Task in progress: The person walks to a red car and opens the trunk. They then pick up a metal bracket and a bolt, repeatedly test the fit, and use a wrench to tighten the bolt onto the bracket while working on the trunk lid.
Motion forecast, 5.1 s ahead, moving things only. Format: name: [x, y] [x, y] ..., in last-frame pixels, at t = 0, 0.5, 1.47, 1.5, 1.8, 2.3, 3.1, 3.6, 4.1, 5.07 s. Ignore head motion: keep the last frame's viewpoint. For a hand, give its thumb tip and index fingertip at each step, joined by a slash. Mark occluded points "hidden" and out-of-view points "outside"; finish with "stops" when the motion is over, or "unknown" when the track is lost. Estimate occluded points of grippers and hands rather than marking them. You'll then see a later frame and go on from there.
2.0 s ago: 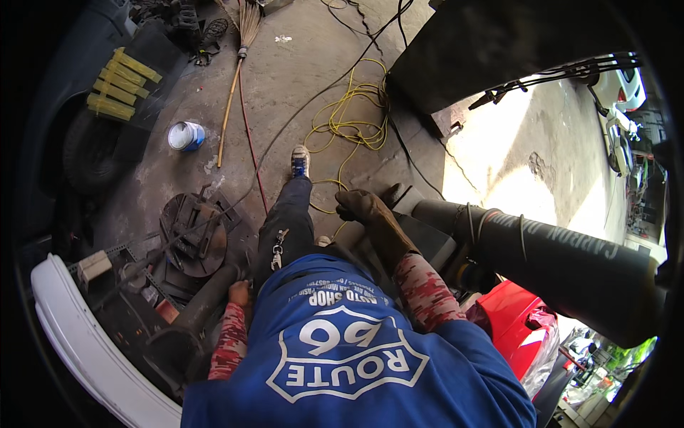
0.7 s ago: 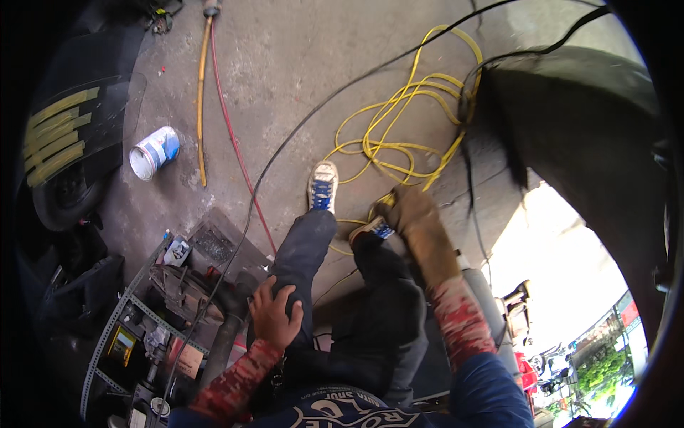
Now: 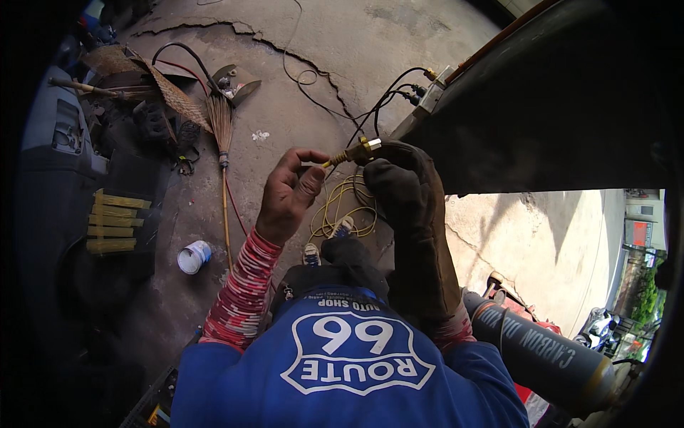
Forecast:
yellow power cord with plug: [361, 150] outside [432, 65] [433, 69] [435, 73] [436, 69] [439, 70] [439, 71] [439, 71] hidden
left hand: [317, 168]/[326, 161] [327, 13]/[339, 10] [425, 77]/[424, 78] [425, 80]/[425, 81] [424, 84]/[422, 85] [425, 81]/[422, 83] [428, 83]/[427, 84] [419, 81]/[415, 79] [346, 124]/[340, 122] [401, 250]/[397, 244]
right hand: [372, 172]/[377, 154] [542, 142]/[530, 123] [551, 52]/[569, 68] [550, 54]/[569, 70] [534, 71]/[554, 90] [530, 78]/[552, 100] [529, 76]/[558, 100] [529, 34]/[569, 58] [440, 189]/[477, 226] outside

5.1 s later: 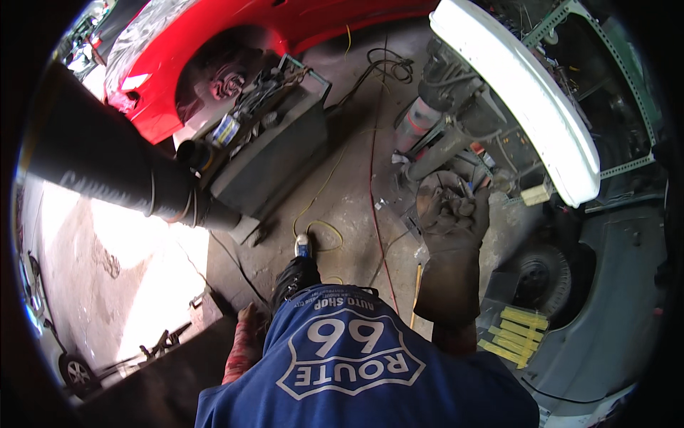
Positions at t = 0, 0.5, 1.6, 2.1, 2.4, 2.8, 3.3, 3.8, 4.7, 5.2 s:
red car door: [316, 20] [316, 20] [316, 20] [316, 20] [316, 20] [316, 20] [316, 20] outside outside outside
left hand: [255, 298]/[258, 303] [282, 208]/[279, 216] [392, 104]/[386, 108] [325, 74]/[318, 77] [356, 71]/[351, 75] [392, 29]/[390, 33] outside outside [454, 4]/[448, 6] [468, 38]/[467, 44]
right hand: [490, 193]/[475, 198] [457, 137]/[443, 142] [425, 131]/[418, 136] [418, 91]/[412, 97] [422, 85]/[417, 90] [448, 73]/[445, 78] [465, 52]/[463, 56] [471, 17]/[466, 16] [439, 3]/[437, 2] outside/[438, 2]

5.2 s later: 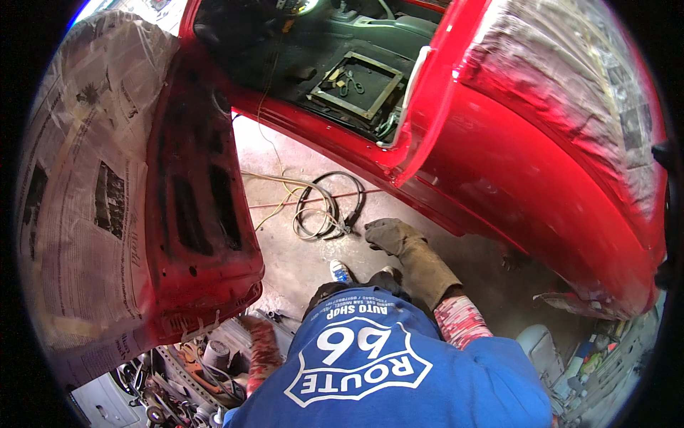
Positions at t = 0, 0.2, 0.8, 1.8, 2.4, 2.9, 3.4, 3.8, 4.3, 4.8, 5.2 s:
red car door: [171, 198] [170, 201] [167, 202] [161, 190] [161, 184] [157, 178] [163, 118] stops
left hand: [248, 299]/[250, 298] [243, 245]/[239, 244] [184, 214]/[192, 218] [181, 230]/[165, 245] [180, 229]/[156, 243] [182, 236]/[166, 241] [248, 163]/[249, 164] [255, 174]/[252, 175] [244, 180]/[245, 184] [285, 177]/[283, 183] [283, 156]/[280, 162]
right hand: [363, 236]/[362, 235] [365, 223]/[364, 216] [366, 205]/[365, 203] [365, 208]/[367, 212] [352, 173]/[354, 177] [356, 151]/[358, 156] [358, 132]/[362, 137] [359, 125]/[362, 130] [359, 119]/[361, 125] [357, 120]/[358, 127] [358, 126]/[358, 132]

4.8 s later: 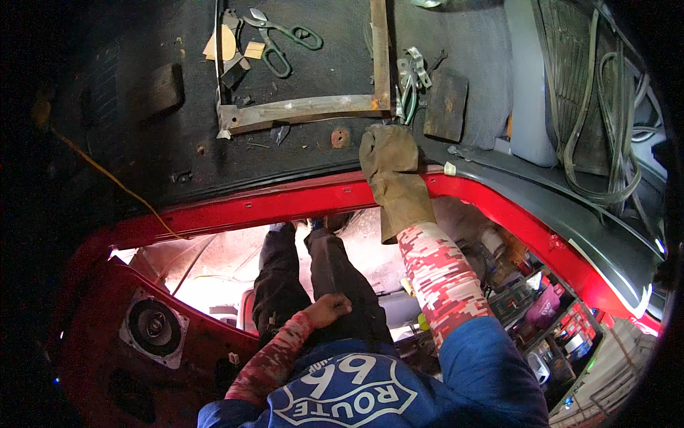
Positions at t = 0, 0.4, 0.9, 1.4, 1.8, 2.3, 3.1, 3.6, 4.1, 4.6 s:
left hand: [354, 314]/[352, 312] [356, 329]/[353, 329] [230, 166]/[230, 170] [246, 172]/[242, 178] [239, 160]/[236, 170] [236, 166]/[235, 172] [214, 170]/[227, 158] unknown
right hand: [372, 140]/[375, 147] [372, 142]/[375, 151] [385, 138]/[394, 121] [403, 142]/[418, 116] [429, 142]/[441, 110] [437, 75]/[443, 60] [225, 191]/[216, 174] [239, 156]/[244, 128] [247, 139]/[253, 116] [253, 151]/[250, 131]

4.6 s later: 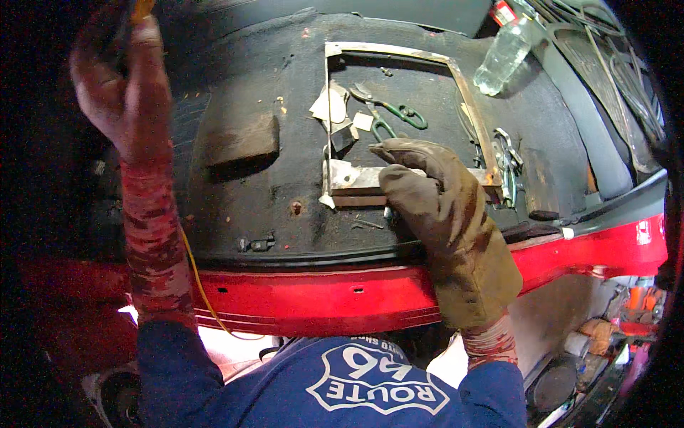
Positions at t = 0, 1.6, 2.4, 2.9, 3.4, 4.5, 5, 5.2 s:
work lamp with yellow handle: [142, 9] [158, 4] [158, 4] hidden hidden hidden hidden hidden
left hand: [147, 27]/[128, 15] [113, 221]/[112, 216] [340, 126]/[331, 119] [275, 31]/[302, 41] [298, 132]/[290, 130] [297, 149]/[297, 145] [305, 156]/[303, 151] [307, 156]/[304, 151]
right hand: [396, 175]/[392, 151] [509, 159]/[507, 147] [510, 161]/[511, 159] [508, 169]/[509, 158] [506, 173]/[507, 159] [514, 145]/[515, 149] [501, 149]/[510, 141] [496, 153]/[504, 139]

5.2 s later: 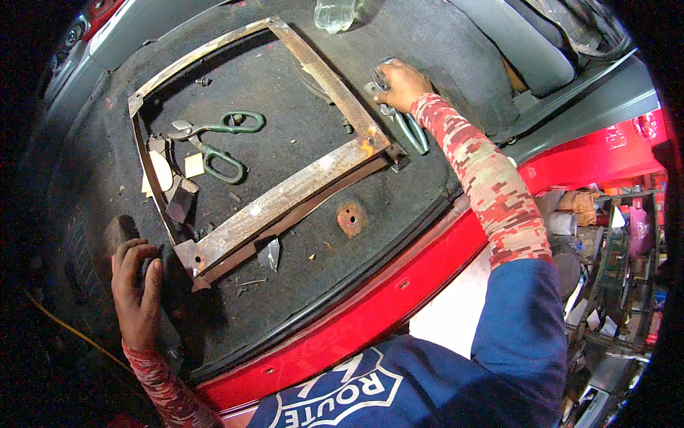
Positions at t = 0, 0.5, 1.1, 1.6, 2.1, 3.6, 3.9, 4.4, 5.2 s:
square metal frame: [252, 140] [252, 140] [252, 140] [252, 140] [252, 140] [235, 138] [237, 137] [241, 138] [238, 142]
bent metal bracket: [387, 64] [390, 63] [395, 62] [395, 62] [395, 64] [176, 308] [178, 301] stops
flat metal plate with hole: [373, 90] [385, 94] [381, 96] [380, 76] [366, 75] stops
left hand: [153, 263]/[151, 255] [132, 256]/[132, 247] [131, 256]/[125, 237] [131, 256]/[124, 238] [133, 257]/[126, 238] [171, 312]/[171, 312] [170, 302]/[171, 304] [172, 300]/[174, 303] [176, 304]/[173, 308]
right hand: [378, 95]/[381, 73] [400, 83]/[379, 71] [397, 81]/[397, 77] [377, 102]/[394, 86] [381, 99]/[396, 90] [216, 258]/[189, 236] [223, 264]/[186, 233] [217, 262]/[183, 237] [218, 266]/[182, 246]

